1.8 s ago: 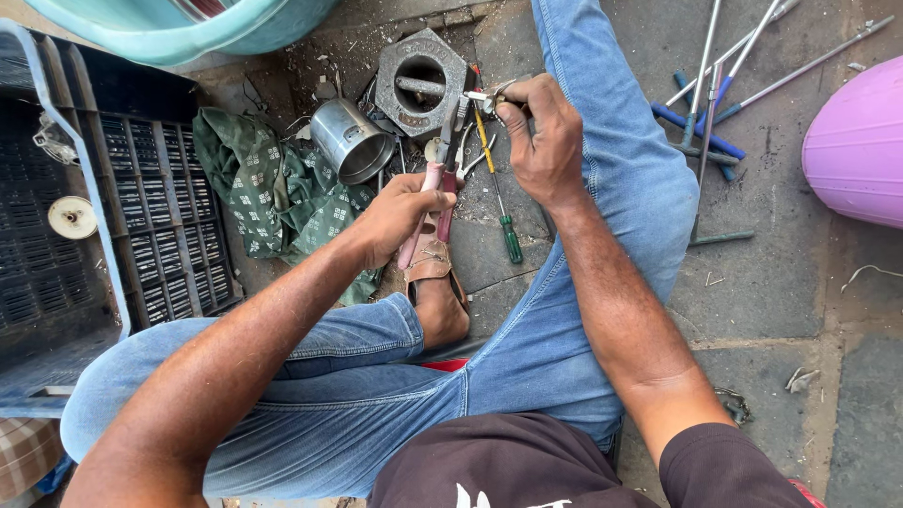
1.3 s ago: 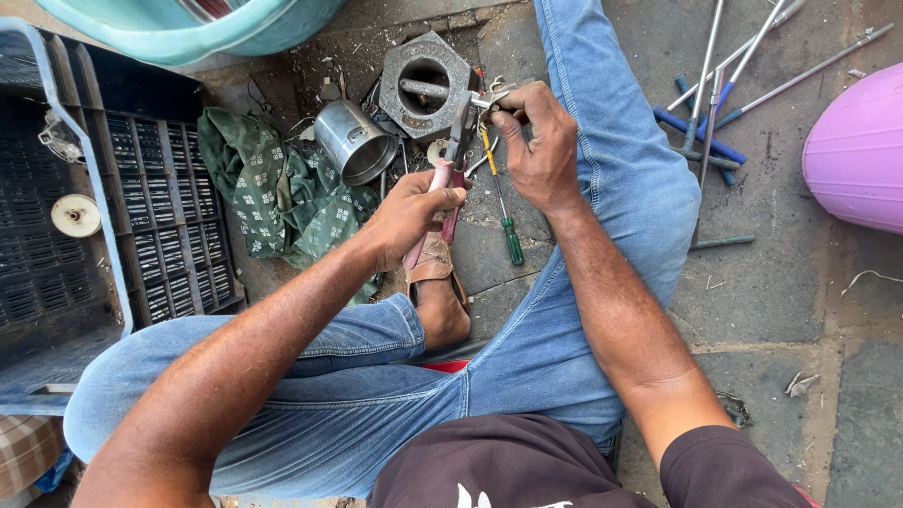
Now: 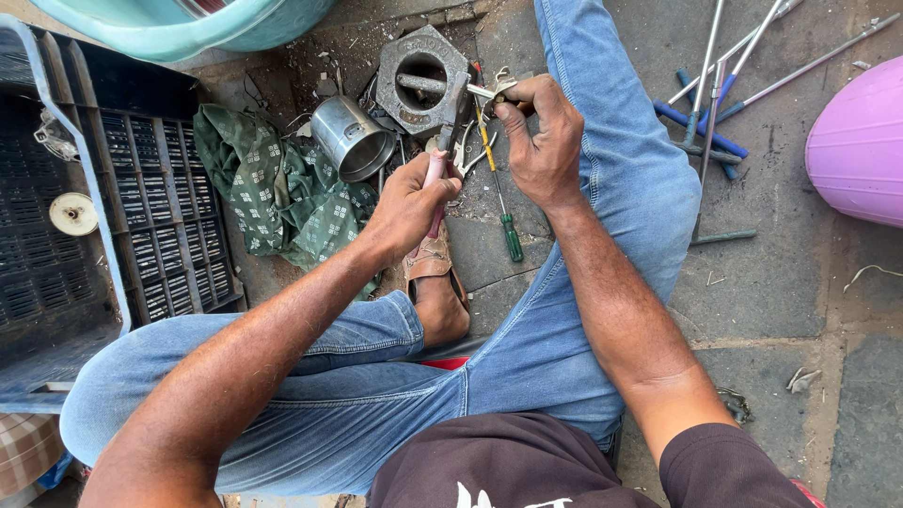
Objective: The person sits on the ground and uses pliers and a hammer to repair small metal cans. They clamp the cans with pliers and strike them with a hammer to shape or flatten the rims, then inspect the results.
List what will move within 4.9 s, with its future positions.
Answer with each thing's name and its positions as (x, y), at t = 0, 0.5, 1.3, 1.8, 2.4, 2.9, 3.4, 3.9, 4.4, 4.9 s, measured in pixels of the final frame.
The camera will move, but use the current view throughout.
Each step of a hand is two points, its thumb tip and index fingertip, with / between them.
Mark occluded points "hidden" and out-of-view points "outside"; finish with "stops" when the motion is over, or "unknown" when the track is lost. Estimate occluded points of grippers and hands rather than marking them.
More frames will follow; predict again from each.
pink and red handled pliers: (442, 155) (443, 149) (447, 141) (446, 137) (464, 146) (458, 143) (456, 141) (463, 145) (365, 144) (374, 154)
small metal mixer blade assembly: (494, 92) (495, 92) (498, 88) (501, 85) (500, 84) (489, 89) (485, 90) (493, 90) (388, 82) (398, 95)
T-handle socket wrench with gray-green grip: (705, 169) (705, 169) (705, 169) (705, 169) (705, 169) (705, 169) (705, 169) (724, 150) (705, 226) (653, 262)
left hand: (453, 185)/(454, 184) (452, 182)/(455, 183) (460, 170)/(455, 163) (459, 168)/(451, 165) (474, 181)/(464, 172) (489, 193)/(455, 186) (483, 183)/(458, 187) (488, 189)/(458, 191) (408, 193)/(380, 197) (414, 209)/(386, 207)
right hand: (494, 103)/(505, 102) (495, 104)/(507, 101) (499, 100)/(511, 96) (505, 97)/(518, 95) (496, 104)/(512, 100) (491, 100)/(499, 95) (759, 140)/(806, 126) (719, 207)/(734, 216) (766, 283)/(768, 270) (724, 330)/(736, 310)

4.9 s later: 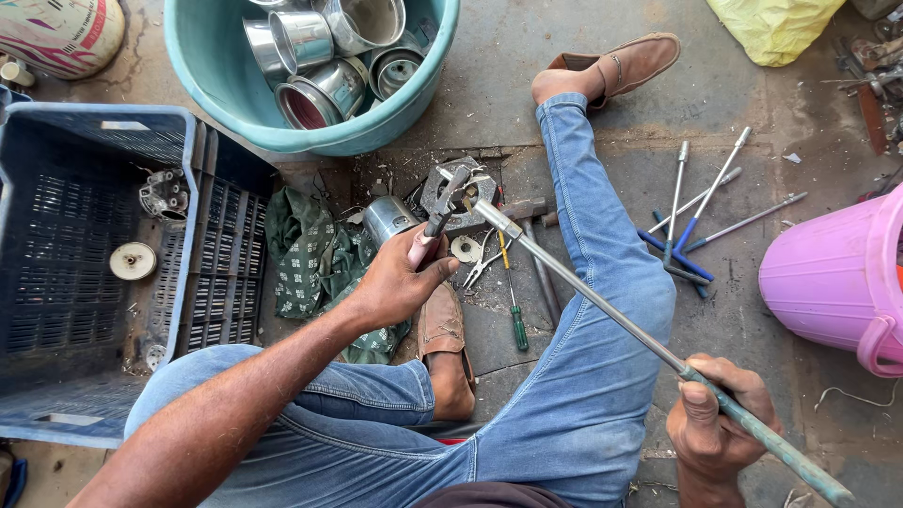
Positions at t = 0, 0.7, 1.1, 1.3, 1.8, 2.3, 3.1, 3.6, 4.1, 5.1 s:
pink and red handled pliers: (435, 223) (437, 232) (436, 236) (432, 238) (426, 213) (436, 218) (444, 252) (413, 206) stops
small metal mixer blade assembly: (460, 186) (468, 195) (467, 206) (465, 210) (453, 173) (458, 169) (475, 233) (441, 163) (441, 173) (439, 165)
T-handle socket wrench with gray-green grip: (635, 332) (616, 323) (612, 337) (599, 329) (637, 295) (643, 312) (578, 326) (616, 274) (593, 300) (522, 270)
left hand: (456, 266)/(434, 262) (453, 268)/(438, 260) (448, 269)/(430, 258) (440, 264)/(422, 251) (447, 258)/(425, 253) (458, 277)/(439, 267) (420, 263)/(413, 228) (434, 262)/(408, 254) (424, 254)/(403, 241) (423, 243)/(403, 231)
right hand: (691, 381)/(700, 371) (669, 389)/(688, 360) (659, 391)/(658, 365) (678, 382)/(634, 374) (721, 412)/(799, 317) (741, 427)/(761, 355) (650, 361)/(606, 373) (689, 381)/(732, 328) (702, 397)/(687, 355) (640, 369)/(652, 319)

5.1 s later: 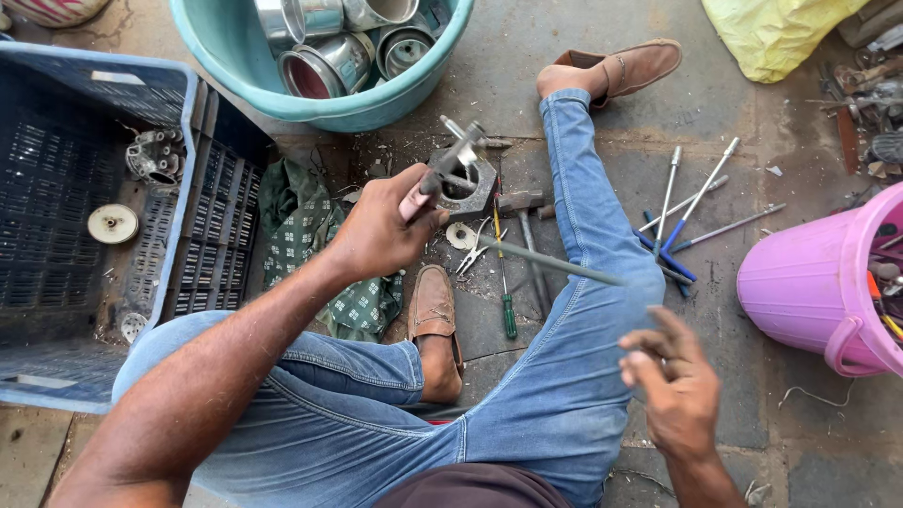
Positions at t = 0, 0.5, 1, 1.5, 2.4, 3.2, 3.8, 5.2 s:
pink and red handled pliers: (435, 179) (426, 173) (441, 182) (389, 126) (419, 156) (427, 167) (423, 170) (449, 185)
small metal mixer blade assembly: (467, 141) (448, 123) (470, 147) (414, 81) (456, 120) (472, 145) (450, 133) (482, 158)
T-handle socket wrench with gray-green grip: (529, 257) (461, 277) (452, 290) (493, 139) (558, 237) (564, 256) (606, 258) (528, 314)
left hand: (443, 218)/(424, 204) (450, 229)/(429, 225) (448, 232)/(445, 216) (422, 187)/(400, 188) (424, 205)/(406, 186) (420, 208)/(403, 188) (438, 223)/(415, 218) (454, 232)/(437, 216)
right hand: (639, 359)/(653, 313) (491, 243)/(493, 227) (435, 253)/(435, 244) (498, 201)/(495, 196) (576, 277)/(573, 238) (582, 299)/(577, 259) (731, 314)/(676, 228) (538, 262)/(547, 241)

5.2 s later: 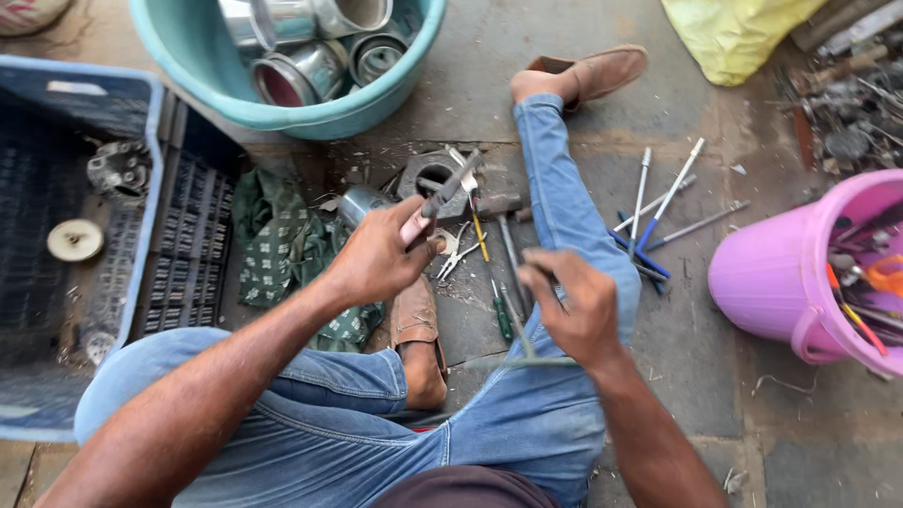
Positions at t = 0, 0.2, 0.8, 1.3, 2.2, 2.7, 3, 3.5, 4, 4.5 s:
pink and red handled pliers: (436, 202) (462, 225) (462, 229) (457, 224) (454, 228) (455, 229) (454, 229) (459, 228) (459, 231) (453, 221)
small metal mixer blade assembly: (467, 175) (504, 206) (505, 212) (500, 211) (504, 204) (507, 203) (507, 200) (509, 202) (503, 209) (491, 194)
T-handle socket wrench with gray-green grip: (516, 325) (494, 332) stops
left hand: (442, 247)/(425, 232) (458, 264)/(440, 246) (456, 261)/(440, 244) (449, 244)/(436, 229) (451, 251)/(438, 232) (454, 253)/(440, 233) stops
right hand: (525, 275)/(533, 253) (509, 215)/(520, 207) (515, 215)/(514, 217) (508, 218)/(506, 219) (510, 206)/(506, 218) (511, 209)/(504, 216) (508, 209)/(503, 216) (509, 213)/(506, 216) (523, 213)/(505, 218) (545, 217)/(516, 230)

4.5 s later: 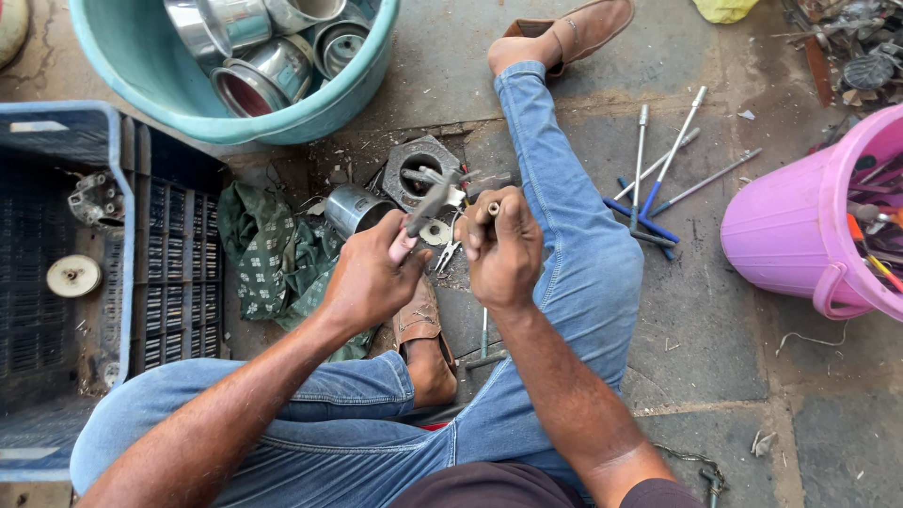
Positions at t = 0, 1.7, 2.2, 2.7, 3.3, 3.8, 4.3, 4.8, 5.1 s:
pink and red handled pliers: (420, 219) hidden hidden hidden (419, 319) (438, 322) (411, 299) (401, 284) (405, 291)
small metal mixer blade assembly: (457, 183) hidden hidden hidden (456, 297) (488, 304) (518, 299) (583, 284) (576, 285)
right hand: (514, 204)/(486, 221) outside outside outside (670, 412)/(690, 398) (504, 311)/(511, 307) (523, 295)/(522, 292) (573, 303)/(574, 269) (570, 293)/(572, 276)

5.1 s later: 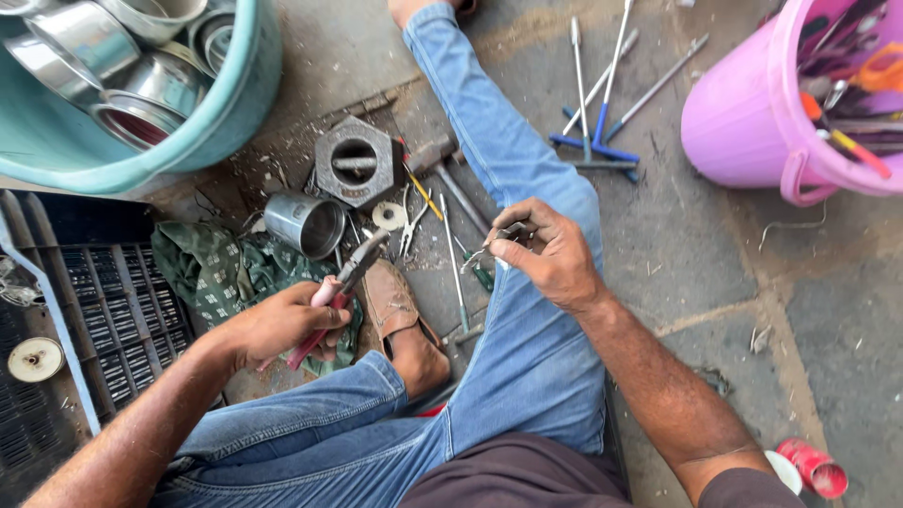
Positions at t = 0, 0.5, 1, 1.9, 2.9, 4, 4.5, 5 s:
pink and red handled pliers: (339, 286) (333, 283) (350, 286) (242, 236) (316, 319) (299, 320) (308, 308) (310, 297)
steel can with red base: (303, 223) (303, 223) (303, 223) (303, 223) (303, 223) (336, 235) (351, 209) (362, 26)
left hand: (347, 315)/(339, 324) (342, 308)/(336, 318) (353, 313)/(358, 318) (256, 270)/(244, 282) (340, 332)/(335, 332) (324, 320)/(326, 328) (333, 311)/(334, 319) (335, 296)/(336, 306)
right hand: (497, 248)/(496, 229) outside (402, 187)/(363, 201) (429, 164)/(439, 141) (454, 201)/(457, 196) (339, 198)/(322, 203) (356, 172)/(333, 177) (371, 17)/outside

